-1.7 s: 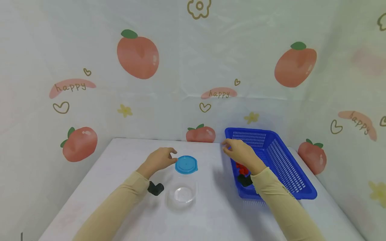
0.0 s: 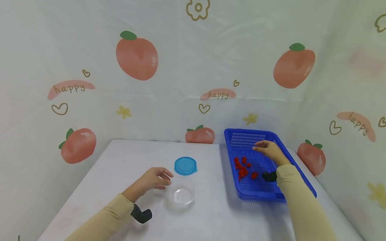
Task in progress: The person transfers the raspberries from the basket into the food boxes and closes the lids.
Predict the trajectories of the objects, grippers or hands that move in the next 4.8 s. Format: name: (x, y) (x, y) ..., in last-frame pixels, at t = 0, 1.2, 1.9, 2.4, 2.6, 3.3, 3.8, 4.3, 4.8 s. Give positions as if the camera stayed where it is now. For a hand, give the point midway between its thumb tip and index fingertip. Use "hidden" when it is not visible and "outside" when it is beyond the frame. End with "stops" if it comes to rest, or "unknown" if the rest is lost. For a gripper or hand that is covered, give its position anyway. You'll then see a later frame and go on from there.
red raspberry: (255, 175) (255, 175) (255, 175) (255, 175) (255, 175) (254, 172) (250, 157) (242, 145) (228, 147)
right hand: (254, 148) (255, 172) (255, 175) (255, 176) (255, 176) (255, 175) (248, 159) (240, 147) (226, 150)

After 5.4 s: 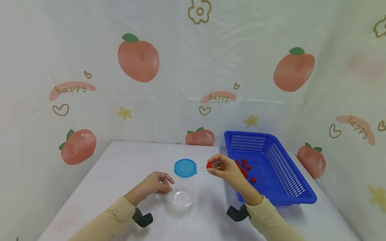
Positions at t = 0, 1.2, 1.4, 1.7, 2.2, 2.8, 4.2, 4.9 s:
red raspberry: (209, 165) (191, 189) (190, 189) (190, 190) (189, 190) (186, 203) stops
right hand: (207, 167) (188, 191) (187, 192) (187, 192) (185, 192) (185, 193) (205, 159) (236, 130)

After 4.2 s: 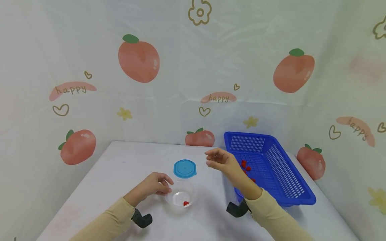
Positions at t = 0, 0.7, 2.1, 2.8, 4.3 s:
red raspberry: (253, 180) (253, 180) (253, 180) (253, 180) (237, 146)
right hand: (204, 160) (236, 131) (250, 175) (253, 183) (235, 148)

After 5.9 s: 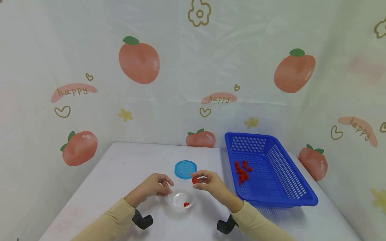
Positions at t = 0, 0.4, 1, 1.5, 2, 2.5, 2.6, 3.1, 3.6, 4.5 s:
red raspberry: (195, 180) (191, 186) (190, 189) (188, 193) (187, 198) stops
right hand: (190, 182) (187, 189) (185, 192) (185, 192) (185, 193) (188, 188) (189, 187) (199, 182) (227, 149) (249, 155)

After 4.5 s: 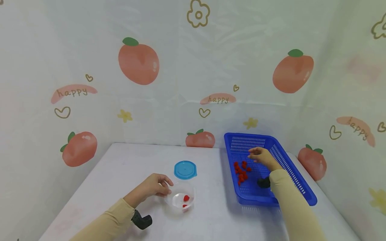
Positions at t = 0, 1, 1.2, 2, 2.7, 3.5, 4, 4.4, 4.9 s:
red raspberry: (249, 169) (249, 169) (249, 169) (248, 170) (248, 157) (242, 145) (227, 144) (211, 157) (196, 178)
right hand: (248, 155) (249, 171) (249, 173) (248, 176) (246, 158) (242, 146) (226, 147) (209, 160) (193, 180)

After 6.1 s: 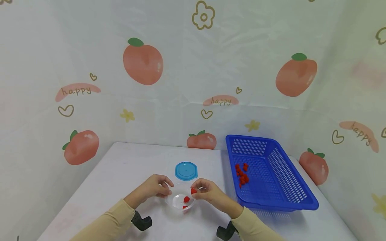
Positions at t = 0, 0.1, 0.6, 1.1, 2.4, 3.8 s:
red raspberry: (194, 191) (194, 191) (193, 192) (193, 192) (174, 200) (174, 200)
right hand: (189, 194) (189, 194) (189, 195) (189, 195) (190, 195) (235, 143)

